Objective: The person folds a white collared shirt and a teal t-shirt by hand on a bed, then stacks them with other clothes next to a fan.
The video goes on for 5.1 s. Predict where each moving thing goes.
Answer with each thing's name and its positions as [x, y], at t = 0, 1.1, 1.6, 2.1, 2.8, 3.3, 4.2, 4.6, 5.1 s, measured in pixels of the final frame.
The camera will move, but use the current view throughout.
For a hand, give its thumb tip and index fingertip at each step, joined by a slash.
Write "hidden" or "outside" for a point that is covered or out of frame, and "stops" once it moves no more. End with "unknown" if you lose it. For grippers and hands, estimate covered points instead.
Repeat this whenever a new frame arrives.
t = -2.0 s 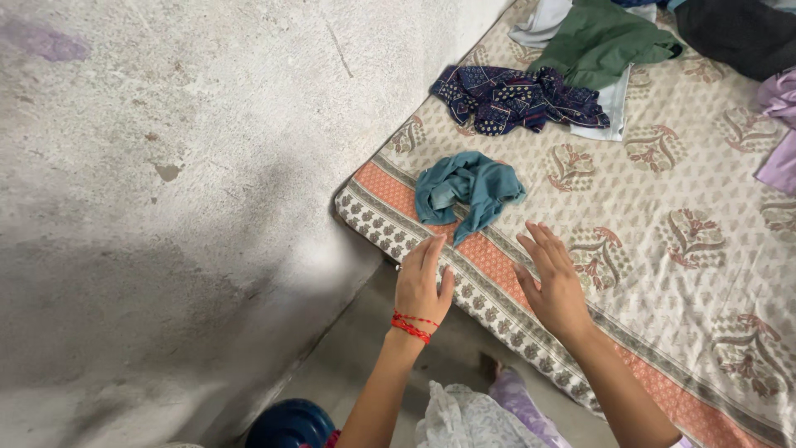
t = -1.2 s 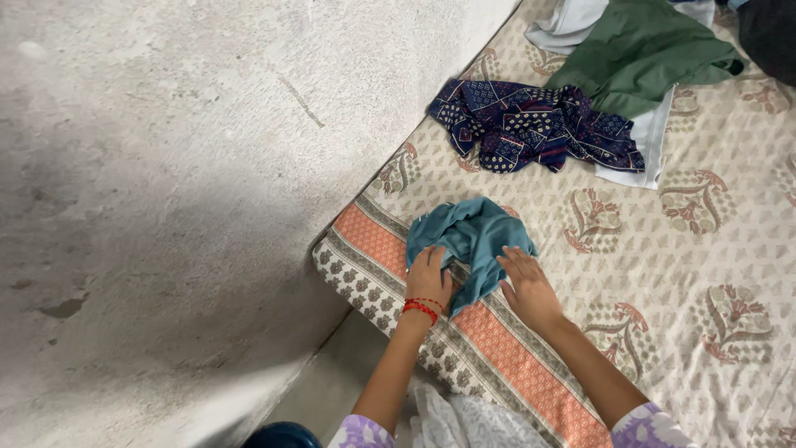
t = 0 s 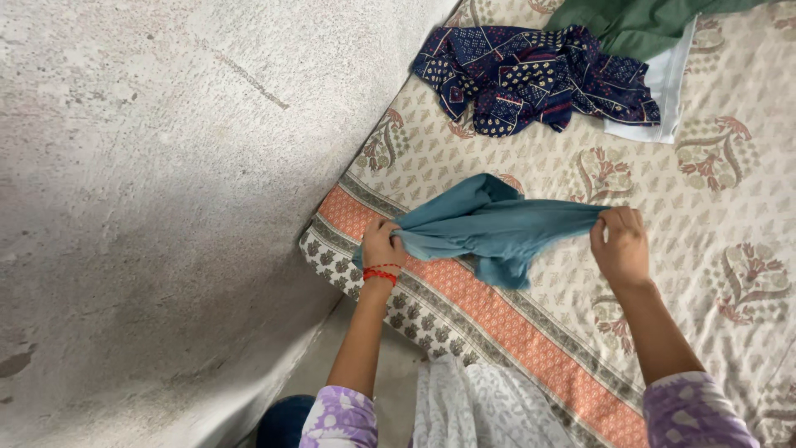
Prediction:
teal t-shirt: [485, 228] [516, 244] [524, 251] [530, 267] outside outside [690, 220] [535, 225] [515, 195]
left hand: [396, 238]/[398, 229] [430, 275]/[434, 261] [430, 278]/[443, 263] [427, 278]/[424, 257] [501, 184]/[558, 132] outside [453, 133]/[470, 120] [392, 179]/[372, 149] [481, 285]/[481, 264]
right hand: [599, 223]/[598, 220] [685, 295]/[669, 287] [569, 322]/[551, 291] [623, 307]/[629, 297] outside outside [574, 327]/[580, 307] [462, 350]/[450, 328] [564, 283]/[564, 264]

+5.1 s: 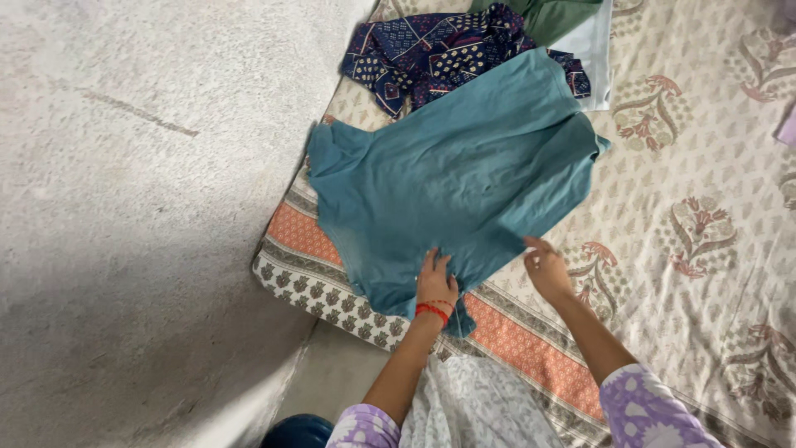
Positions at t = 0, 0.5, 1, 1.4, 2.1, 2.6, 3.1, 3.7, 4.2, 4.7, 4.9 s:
teal t-shirt: [454, 187] [455, 173] [451, 175] [470, 168] [491, 163] [481, 159] [467, 147] [477, 157] [484, 164] [476, 164] [476, 164]
left hand: [450, 276]/[447, 255] [477, 282]/[475, 262] [473, 278]/[474, 260] [477, 283]/[475, 259] [472, 303]/[465, 274] [406, 256]/[401, 252] [385, 221]/[369, 209] [370, 259]/[366, 262] [379, 282]/[370, 282] [382, 286]/[374, 292] [385, 287]/[376, 294]
right hand: [529, 257]/[527, 238] [599, 170]/[603, 167] [590, 189]/[582, 189] [619, 186]/[623, 166] [612, 220]/[615, 201] [625, 182]/[626, 166] [591, 165]/[590, 150] [619, 168]/[622, 163] [635, 174]/[640, 168] [621, 175]/[626, 163] [596, 192]/[593, 177]

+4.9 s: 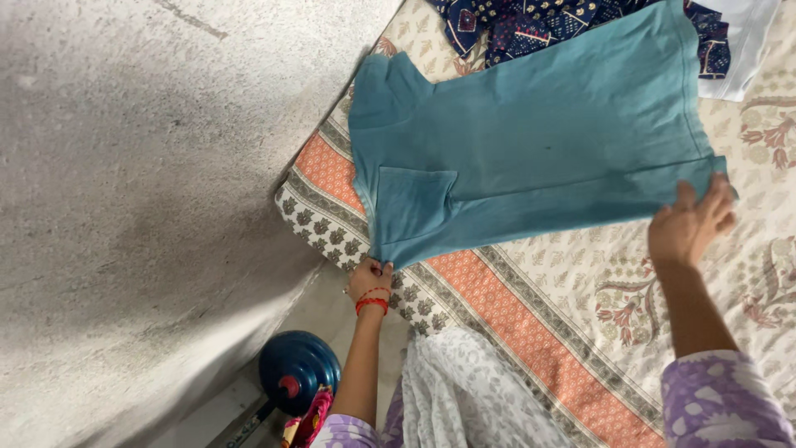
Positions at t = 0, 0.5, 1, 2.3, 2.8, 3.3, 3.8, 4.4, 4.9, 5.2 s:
teal t-shirt: [537, 143] [525, 143] [504, 141] [555, 115] [580, 121] [582, 117] [583, 97] [584, 109] [584, 135] [588, 139]
left hand: [391, 265]/[380, 270] [396, 259]/[396, 250] [384, 236]/[400, 234] [436, 172]/[435, 155] [498, 108]/[501, 79] [480, 82]/[482, 57] [460, 49]/[467, 43] [455, 77]/[461, 70] [456, 115]/[461, 100] [454, 132]/[467, 111]
right hand: [676, 213]/[680, 194] [467, 202]/[459, 194] [397, 204]/[393, 198] [528, 162]/[520, 148] [602, 61]/[592, 39] [645, 27]/outside [654, 12]/outside outside [688, 87]/[685, 73] [693, 102]/[695, 76]

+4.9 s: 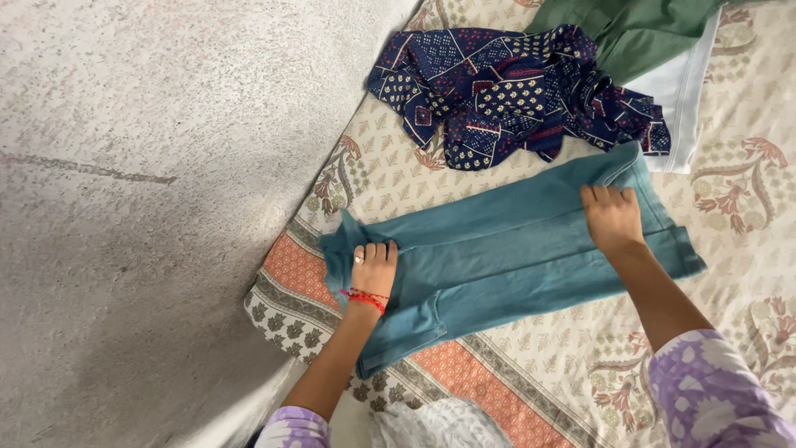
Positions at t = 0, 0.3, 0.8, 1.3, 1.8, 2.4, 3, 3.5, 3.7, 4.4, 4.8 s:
teal t-shirt: [510, 259] [515, 260] [507, 253] [505, 259] [508, 252] [476, 255] [459, 266] [471, 259] [476, 255] [490, 252] [508, 260]
left hand: [388, 257]/[391, 241] [390, 271]/[398, 249] [460, 248]/[456, 225] [471, 249]/[457, 217] [455, 263]/[446, 239] [329, 325]/[329, 303] [323, 332]/[322, 322] [331, 301]/[330, 299] [330, 285]/[326, 283] [382, 290]/[351, 270] [437, 278]/[419, 248]
right hand: [593, 201]/[587, 189] [602, 211]/[598, 189] [619, 207]/[635, 181] [577, 193]/[598, 164] [548, 221]/[568, 192] [405, 306]/[383, 296] [396, 290]/[387, 284] [404, 272]/[401, 266] [396, 251]/[394, 244] [405, 282]/[403, 249] [479, 251]/[483, 218]

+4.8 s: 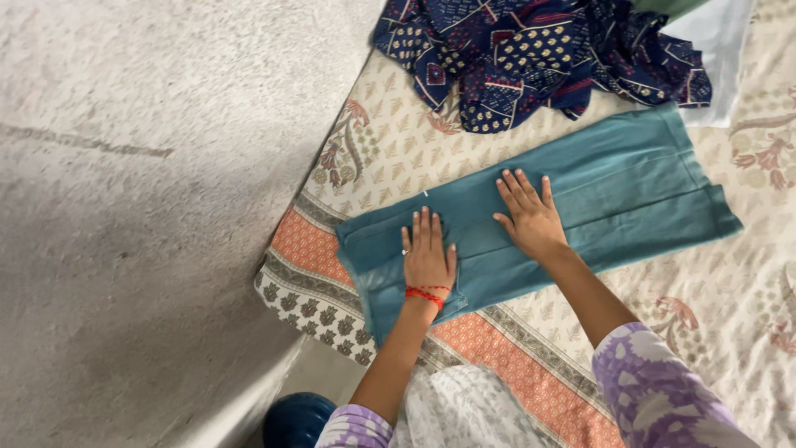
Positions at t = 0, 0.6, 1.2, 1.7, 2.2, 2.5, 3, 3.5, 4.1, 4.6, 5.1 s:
teal t-shirt: [529, 224] [549, 213] [524, 224] [509, 220] [488, 229] [481, 234] [487, 231] [470, 236] [478, 240] [441, 247] [434, 244]
left hand: [452, 245]/[433, 214] [560, 192]/[564, 170] [711, 137]/[630, 120] [636, 138]/[617, 128] [535, 165]/[522, 164] [489, 178]/[478, 173] [519, 194]/[520, 170] [554, 185]/[545, 146] [593, 181]/[555, 162] [521, 178]/[506, 161] [404, 210]/[389, 198]
right hand: [496, 216]/[500, 180] [639, 177]/[656, 147] [692, 228]/[707, 217] [679, 229]/[687, 221] [581, 260]/[582, 236] [534, 271]/[529, 246] [535, 252]/[540, 232] [563, 232]/[592, 207] [591, 248]/[603, 245] [524, 275]/[535, 270] [422, 299]/[427, 291]

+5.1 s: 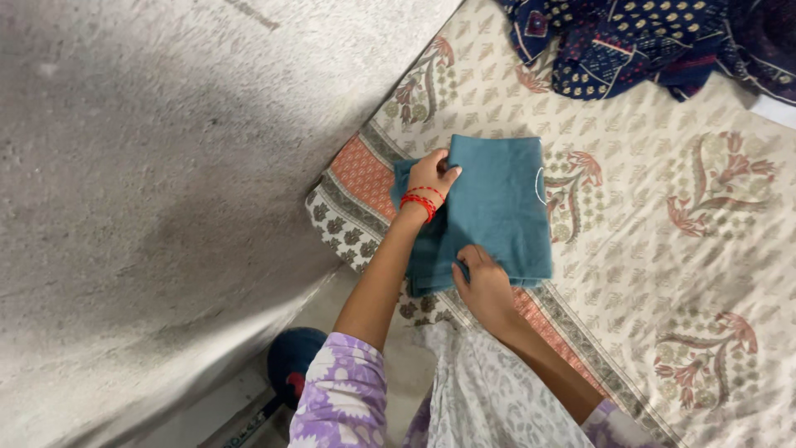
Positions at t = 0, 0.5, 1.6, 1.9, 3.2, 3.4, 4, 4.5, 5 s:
teal t-shirt: [483, 214] [456, 209] [453, 206] [448, 211] [469, 206] stops
left hand: [459, 170]/[448, 153] [400, 176]/[391, 152] [429, 209]/[416, 193] [423, 204]/[415, 201] [414, 229]/[412, 233] [414, 231]/[415, 234] [410, 234]/[403, 234] [408, 234]/[414, 239] [422, 205]/[406, 204]
right hand: [455, 265]/[462, 258] [403, 268]/[407, 261] [490, 208]/[505, 189] [470, 219]/[476, 187] [535, 212]/[543, 210] [545, 211]/[551, 208] [540, 202]/[550, 189] [542, 200]/[552, 191] [525, 188]/[533, 182]

